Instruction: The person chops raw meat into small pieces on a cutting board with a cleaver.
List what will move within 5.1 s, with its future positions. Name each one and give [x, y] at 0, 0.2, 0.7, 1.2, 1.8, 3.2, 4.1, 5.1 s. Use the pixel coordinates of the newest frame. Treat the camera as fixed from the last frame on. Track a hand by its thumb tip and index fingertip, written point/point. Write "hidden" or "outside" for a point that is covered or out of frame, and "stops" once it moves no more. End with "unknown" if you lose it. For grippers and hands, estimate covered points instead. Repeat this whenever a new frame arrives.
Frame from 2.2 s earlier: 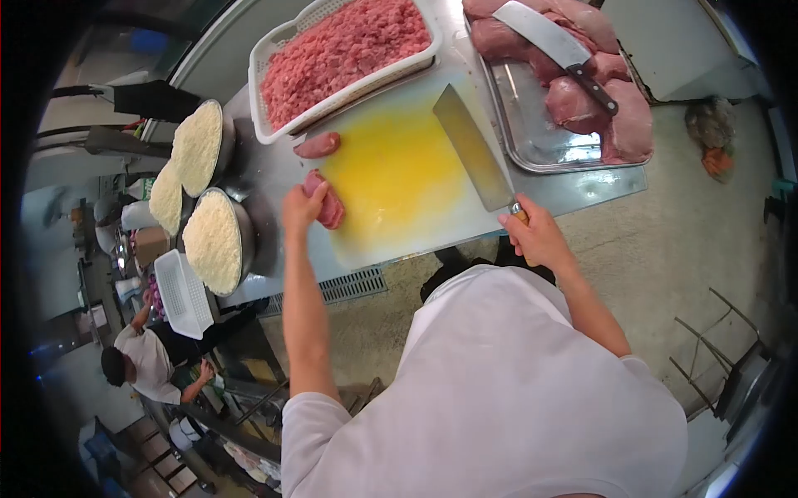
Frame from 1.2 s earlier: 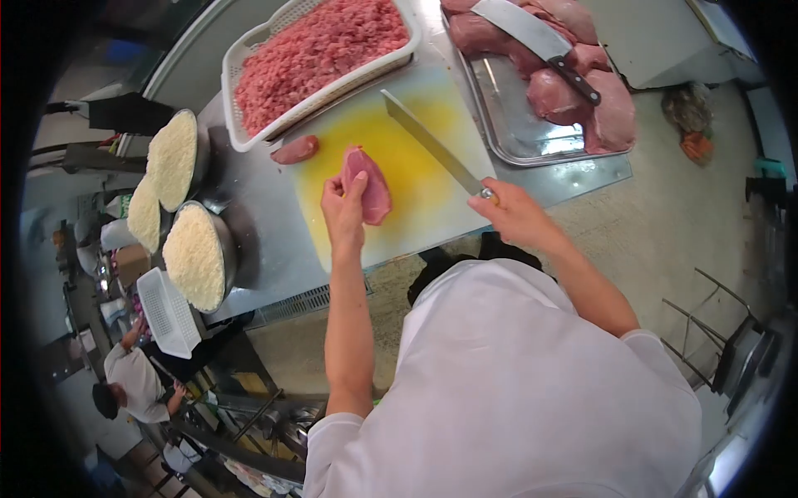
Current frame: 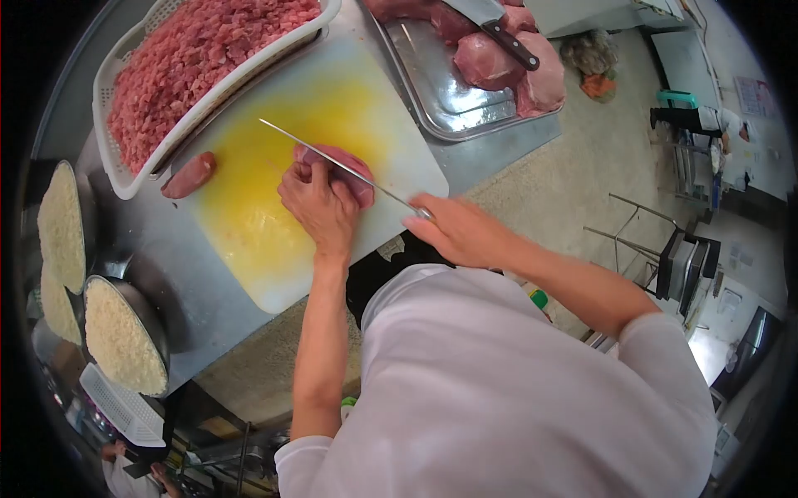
cleaver with wooden handle: [343, 168] [316, 138] [296, 150] [329, 177] [311, 156] [332, 187] [422, 128] [420, 123]
slab of raw pink meat: [338, 172] [337, 171] [320, 162] [341, 180] [345, 171] [346, 167] [384, 173] [345, 186]
left hand: [333, 177]/[322, 155] [335, 179]/[330, 165] [338, 180]/[330, 168] [326, 183]/[312, 161] [327, 188]/[316, 176] [327, 202]/[328, 196] [379, 145]/[391, 124] [360, 194]/[341, 156]
right hand: [403, 219]/[411, 211] [381, 192]/[390, 184] [354, 193]/[354, 173] [406, 228]/[411, 215] [375, 207]/[383, 198] [400, 232]/[409, 224] [456, 193]/[462, 198] [452, 188]/[458, 189]

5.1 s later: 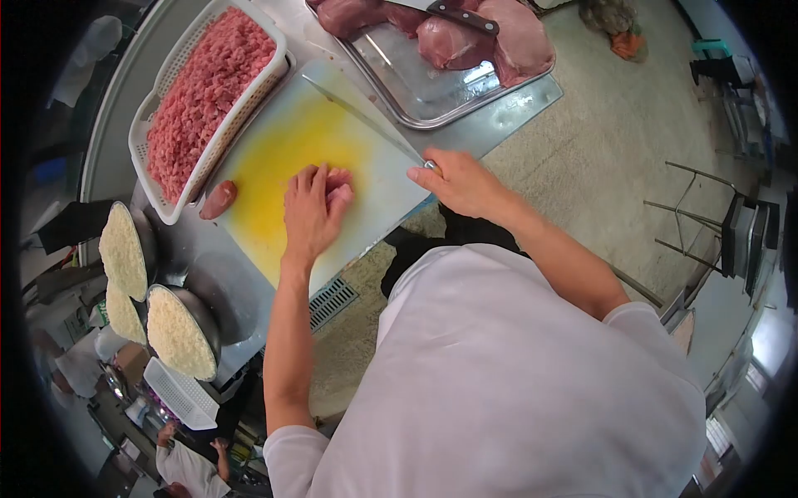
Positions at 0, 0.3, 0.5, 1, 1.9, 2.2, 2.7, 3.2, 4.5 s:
cleaver with wooden handle: [368, 122] [356, 138] [347, 161] [313, 156] [297, 170] [282, 163] [281, 173] [290, 183] [280, 184]
slab of raw pink meat: [329, 189] [321, 187] [316, 181] stops
left hand: [343, 194]/[322, 165] [343, 174]/[309, 163] [336, 172]/[304, 162] [310, 171]/[304, 160] [299, 180]/[294, 169] [305, 179]/[301, 171] [299, 185]/[293, 175] [297, 189]/[287, 176] [286, 198]/[281, 191]
right hand: [408, 174]/[428, 174] [403, 187]/[422, 186] [398, 199]/[420, 205] [369, 187]/[397, 191] [356, 205]/[385, 202] [332, 189]/[354, 185] [333, 200]/[354, 193] [351, 219]/[374, 213] [332, 215]/[349, 204]

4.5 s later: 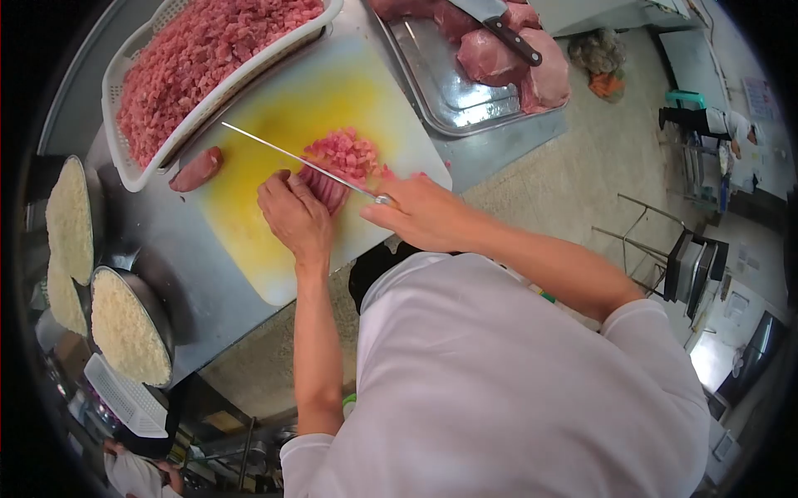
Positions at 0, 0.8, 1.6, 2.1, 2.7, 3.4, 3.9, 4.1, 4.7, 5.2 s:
cleaver with wooden handle: [303, 162] [283, 166] [316, 168] [319, 176] [314, 182] [269, 173] [315, 200] [298, 184] [281, 181] [301, 201]
left hand: [295, 181]/[289, 171] [303, 178]/[298, 178] [308, 175]/[299, 164] [302, 179]/[294, 170] [300, 185]/[292, 177] [302, 191]/[294, 186] [296, 195]/[288, 187] [304, 196]/[297, 186] [308, 197]/[299, 193] [291, 209]/[285, 198]
right hand: [369, 211]/[379, 200] [339, 214]/[354, 212] [371, 220]/[382, 216] [380, 228]/[400, 232] [368, 229]/[385, 229] [326, 216]/[338, 204] [380, 251]/[401, 250] [356, 234]/[368, 227] [332, 231]/[341, 219] [358, 256]/[387, 261]

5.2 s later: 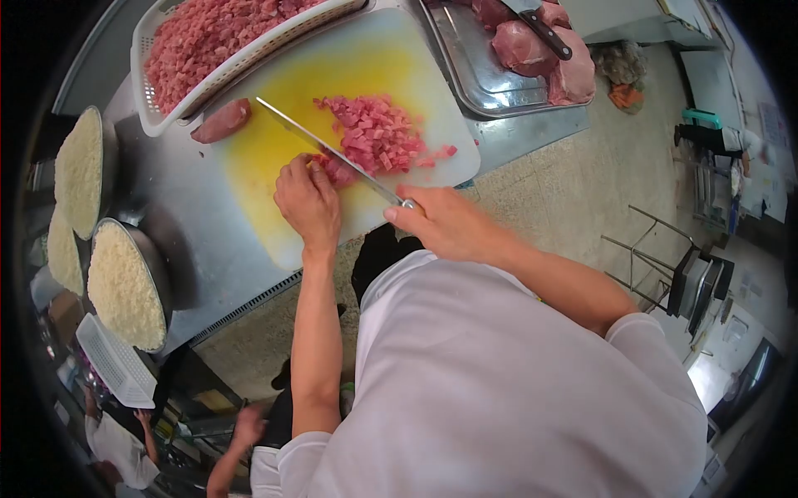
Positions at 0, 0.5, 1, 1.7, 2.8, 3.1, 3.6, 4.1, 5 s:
cleaver with wooden handle: [334, 152] [302, 126] [317, 127] [302, 131] [305, 149] [299, 138] [320, 118] [308, 170] [445, 112]
slab of raw pink meat: [372, 137] [370, 134] [373, 135] [371, 135] [376, 139] [376, 139] [375, 132] [396, 141] [397, 139]
left hand: [318, 167]/[313, 155] [307, 173]/[297, 158] [334, 175]/[325, 152] [337, 173]/[332, 162] [322, 198]/[321, 187] [319, 193]/[320, 185] [313, 137]/[314, 128] [388, 141]/[377, 103] [426, 179]/[408, 122]
right hand: [389, 212]/[415, 223] [347, 178]/[367, 178] [358, 180]/[382, 198] [349, 186]/[366, 195] [353, 210]/[373, 224] [345, 198]/[363, 207] [359, 179]/[369, 193] [400, 223]/[404, 204] [469, 199]/[462, 184]

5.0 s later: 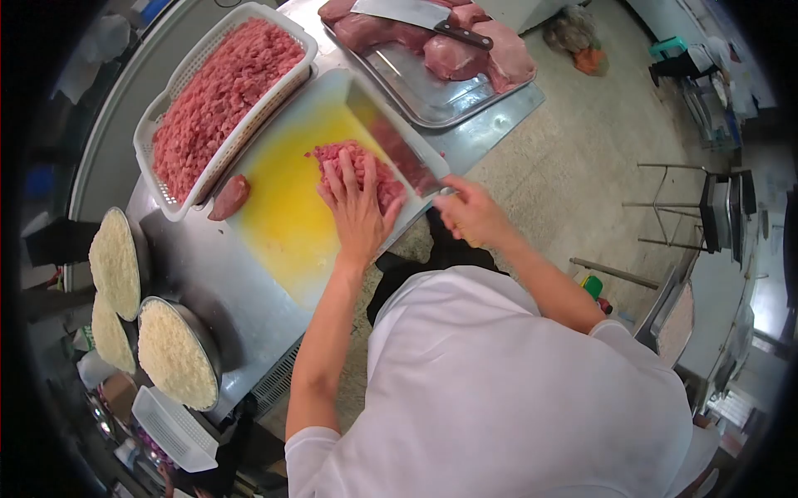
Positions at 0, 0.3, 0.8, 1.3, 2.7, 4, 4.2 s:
cleaver with wooden handle: [393, 137] [375, 144] [319, 140] [414, 134] [369, 140] [355, 160] [355, 160]
slab of raw pink meat: [363, 172] [353, 158] [252, 86] hidden hidden hidden hidden
left hand: [403, 198]/[368, 156] [391, 164]/[352, 142] [270, 81]/[233, 76] [334, 174]/[290, 160] [228, 79]/[203, 81] [239, 454]/[235, 448] [204, 466]/[200, 459]
right hand: [438, 200]/[432, 191] [415, 199]/[414, 207] [372, 165]/[373, 182] [462, 173]/[454, 174] [442, 177]/[423, 151] [238, 469]/[229, 459] [205, 477]/[198, 468]

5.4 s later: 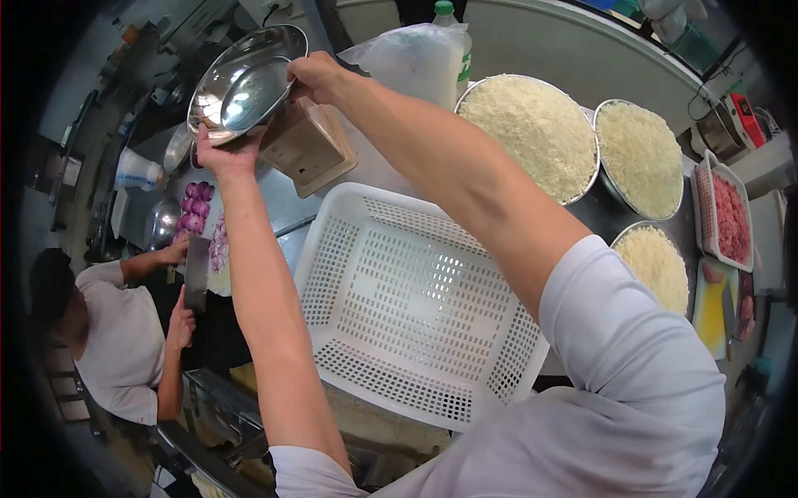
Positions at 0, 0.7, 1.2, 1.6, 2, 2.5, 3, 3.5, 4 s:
kitchen scale with steel bowl: [284, 122] [212, 56] hidden hidden outside outside outside stops
right hand: [281, 76]/[281, 78] outside unknown

